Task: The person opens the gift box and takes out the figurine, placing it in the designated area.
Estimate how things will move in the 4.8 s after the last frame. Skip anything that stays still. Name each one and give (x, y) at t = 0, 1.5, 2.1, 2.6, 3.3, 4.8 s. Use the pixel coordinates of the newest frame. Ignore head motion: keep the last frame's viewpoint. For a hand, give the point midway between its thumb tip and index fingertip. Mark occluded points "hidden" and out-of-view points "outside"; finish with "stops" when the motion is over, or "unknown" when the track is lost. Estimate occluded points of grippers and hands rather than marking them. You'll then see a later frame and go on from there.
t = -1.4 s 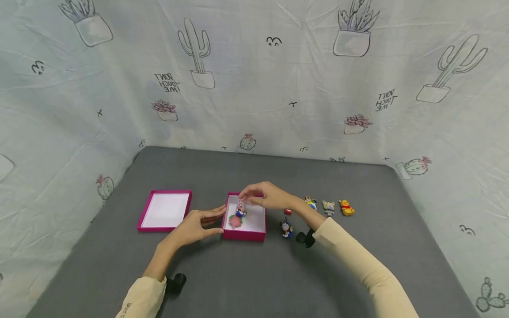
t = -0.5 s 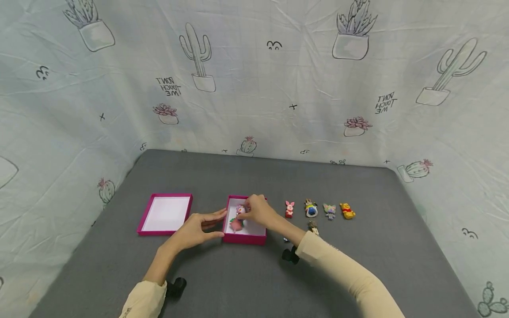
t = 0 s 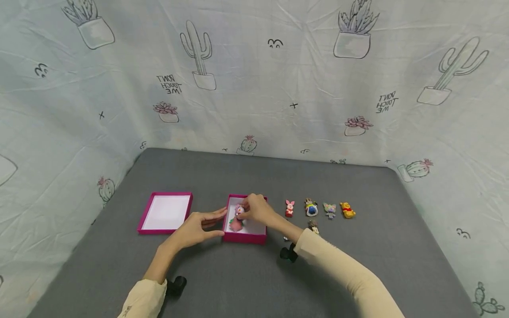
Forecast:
pink and blue character figurine: (240, 212) (250, 208) (296, 215) (330, 223) (341, 227) (342, 229)
right hand: (236, 214) (245, 211) (291, 219) (327, 226) (338, 232) (339, 233)

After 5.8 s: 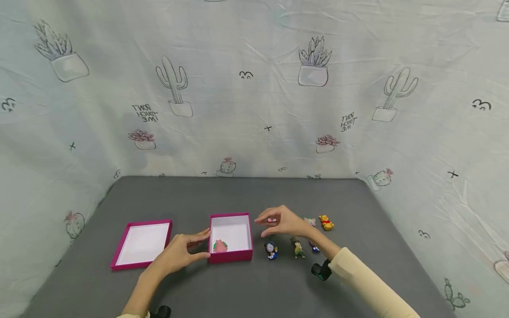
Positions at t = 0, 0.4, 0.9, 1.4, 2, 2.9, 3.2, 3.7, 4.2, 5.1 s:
pink and green figurine: (220, 246) (220, 246) (220, 246) (215, 243) (219, 233) stops
right hand: (257, 232) (237, 238) (218, 248) (212, 246) (222, 230) (217, 234) (218, 235) (217, 234) (227, 229) (220, 238)

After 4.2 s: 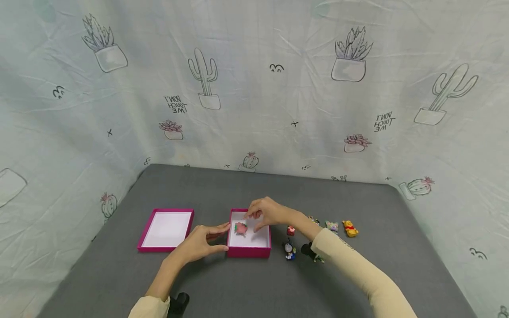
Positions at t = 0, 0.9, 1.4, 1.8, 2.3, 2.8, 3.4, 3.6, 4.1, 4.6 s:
pink and green figurine: (241, 228) (241, 228) (244, 225) (244, 227) (247, 219) (257, 209) (264, 214) (262, 216) (264, 217) (271, 217)
right hand: (246, 227) (239, 234) (241, 231) (242, 231) (245, 221) (253, 212) (260, 215) (258, 214) (256, 219) (263, 221)

